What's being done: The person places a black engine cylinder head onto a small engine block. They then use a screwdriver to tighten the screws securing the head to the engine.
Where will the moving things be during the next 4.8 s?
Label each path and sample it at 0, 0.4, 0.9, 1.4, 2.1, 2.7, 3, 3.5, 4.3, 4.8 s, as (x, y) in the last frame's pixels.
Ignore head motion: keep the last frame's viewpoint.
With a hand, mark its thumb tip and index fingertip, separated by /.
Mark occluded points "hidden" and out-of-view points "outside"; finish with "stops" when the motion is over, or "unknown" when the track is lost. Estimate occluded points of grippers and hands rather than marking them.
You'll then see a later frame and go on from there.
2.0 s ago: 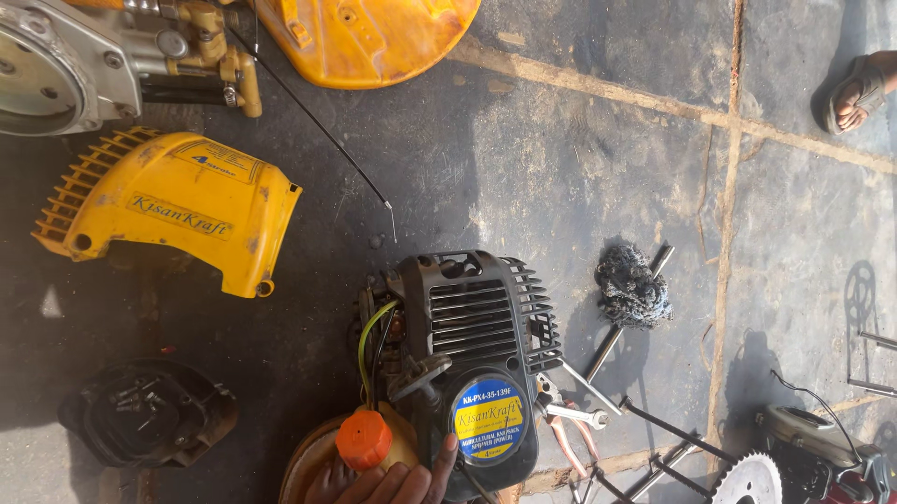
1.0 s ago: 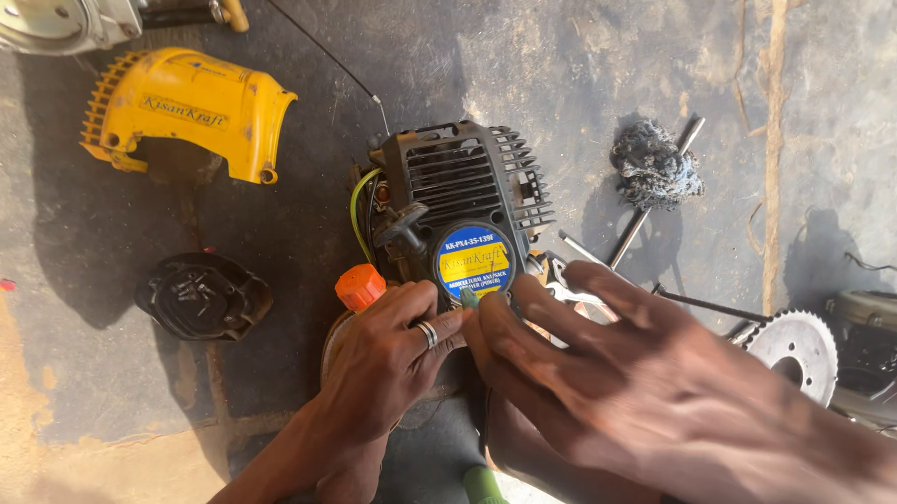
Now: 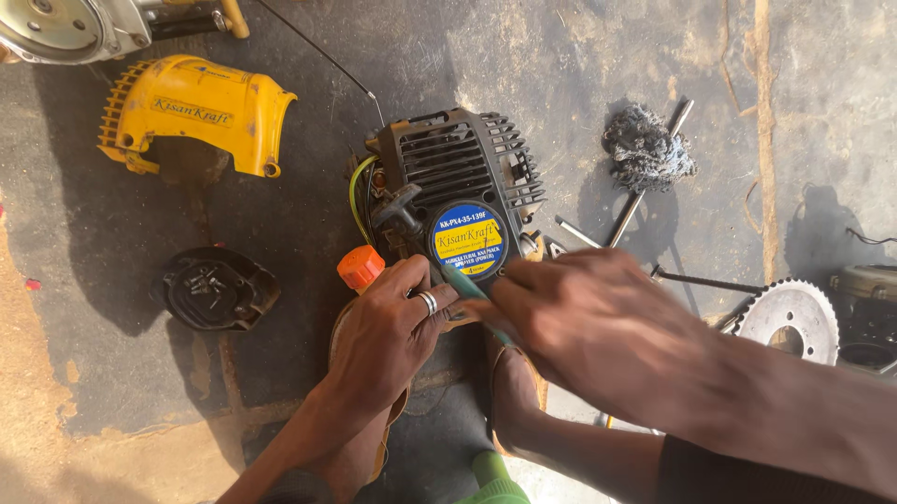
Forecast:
teal T-handle screwdriver: (474, 297) (483, 302) (466, 286) (445, 277) (469, 304) (464, 323) (458, 329) (455, 332) (456, 305) (452, 301)
left hand: (450, 309)/(460, 290) (452, 311)/(465, 287) (449, 316)/(460, 293) (451, 309)/(448, 299) (457, 308)/(464, 292) (455, 309)/(473, 278) (457, 314)/(463, 269) (446, 293)/(463, 239) (472, 310)/(465, 257) (459, 291)/(447, 267)
right hand: (519, 339)/(494, 299) (523, 335)/(507, 300) (547, 332)/(496, 303) (553, 309)/(512, 307) (541, 326)/(515, 290) (523, 306)/(482, 277) (510, 315)/(499, 291) (470, 343)/(475, 306) (439, 351)/(409, 352) (420, 336)/(396, 342)

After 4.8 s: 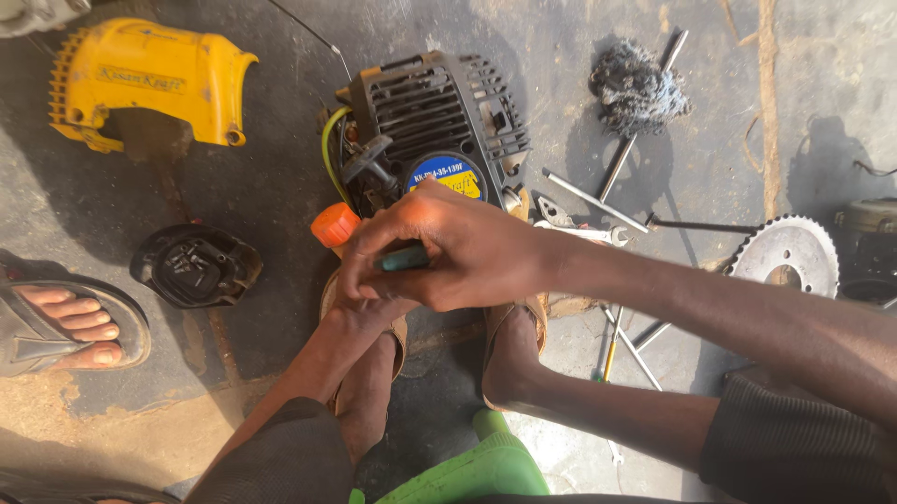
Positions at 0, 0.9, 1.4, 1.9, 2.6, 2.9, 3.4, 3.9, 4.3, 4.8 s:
teal T-handle screwdriver: (406, 259) (482, 174) (476, 213) (506, 248) (510, 222) (516, 216) (503, 223) (509, 227) (508, 219) (502, 222)
left hand: (443, 260)/(428, 236) (474, 281)/(427, 194) (475, 282)/(426, 186) (475, 281)/(425, 190) (471, 281)/(419, 188) stops
right hand: (374, 296)/(350, 303) (449, 222)/(444, 231) (451, 202)/(480, 239) (512, 181)/(512, 190) (485, 233)/(485, 190) (496, 214)/(491, 177) (491, 225)/(481, 182) (495, 230)/(487, 188) (488, 209)/(477, 169) (487, 227)/(488, 180)

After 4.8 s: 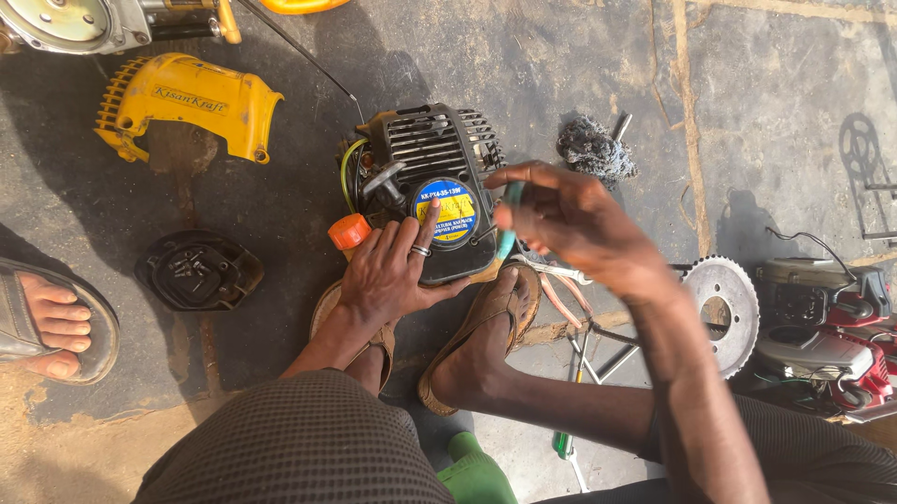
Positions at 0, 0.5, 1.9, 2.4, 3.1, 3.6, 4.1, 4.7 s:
teal T-handle screwdriver: (509, 216) (507, 218) (503, 260) (502, 245) (493, 240) (493, 241) (564, 228) (589, 236)
left hand: (467, 286)/(428, 200) (465, 288)/(427, 202) (463, 287)/(420, 198) (463, 286)/(420, 199) (463, 287)/(422, 200) (462, 286)/(422, 202) (397, 210)/(415, 205) (446, 181)/(427, 199)
right hand: (498, 217)/(497, 184) (496, 235)/(489, 190) (527, 217)/(531, 209) (515, 252)/(499, 218) (476, 244)/(493, 242) (476, 251)/(495, 237) (590, 236)/(555, 220) (574, 253)/(578, 233)

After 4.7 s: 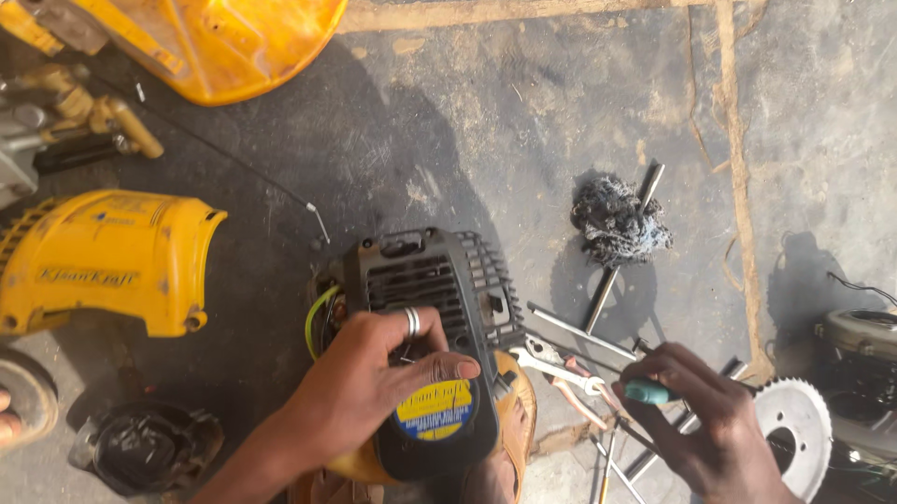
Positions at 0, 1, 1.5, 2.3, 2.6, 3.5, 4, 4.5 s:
teal T-handle screwdriver: (643, 391) (616, 372) (609, 370) (608, 353) (614, 357) (625, 365) (610, 341) (579, 321)
left hand: (462, 364)/(439, 373) (465, 317)/(478, 317) (464, 323)/(480, 319) (458, 323)/(484, 313) (469, 325)/(479, 323) (475, 334)/(482, 322) (470, 327)/(482, 315) (464, 324)/(477, 314)
right hand: (624, 410)/(629, 386) (604, 386)/(605, 368) (597, 381)/(600, 364) (597, 371)/(596, 335) (603, 374)/(606, 340) (608, 378)/(616, 352) (588, 349)/(590, 330) (554, 333)/(558, 313)

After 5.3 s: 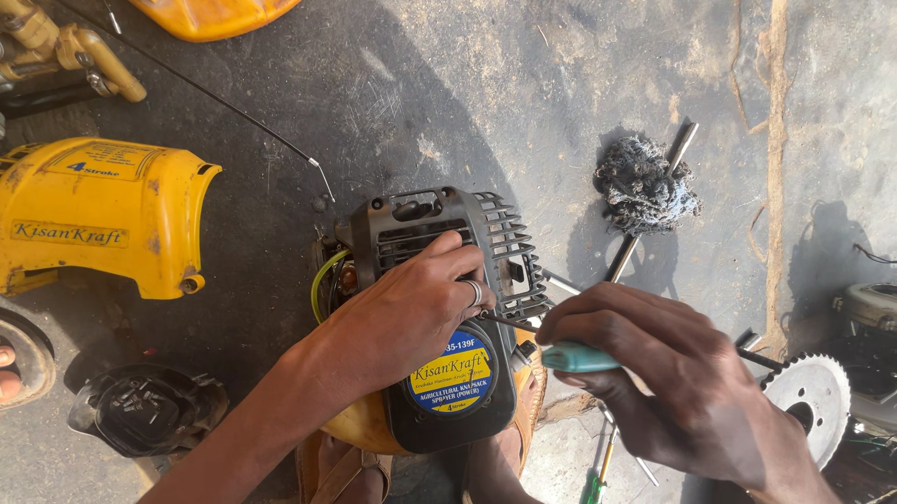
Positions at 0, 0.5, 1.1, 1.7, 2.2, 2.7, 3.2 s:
teal T-handle screwdriver: (575, 357) (577, 330) (489, 369) (527, 335) (512, 299) (542, 316) (551, 329)
left hand: (470, 315)/(488, 303) (475, 317)/(486, 306) (461, 321)/(488, 308) (485, 339)/(504, 321) (485, 330)/(509, 313) (492, 326)/(520, 311) (485, 326)/(516, 306)
right hand: (566, 367)/(554, 331) (565, 349)/(555, 316) (520, 361)/(491, 354) (595, 416)/(509, 334) (603, 372)/(574, 320) (582, 367)/(581, 333) (598, 363)/(591, 333)

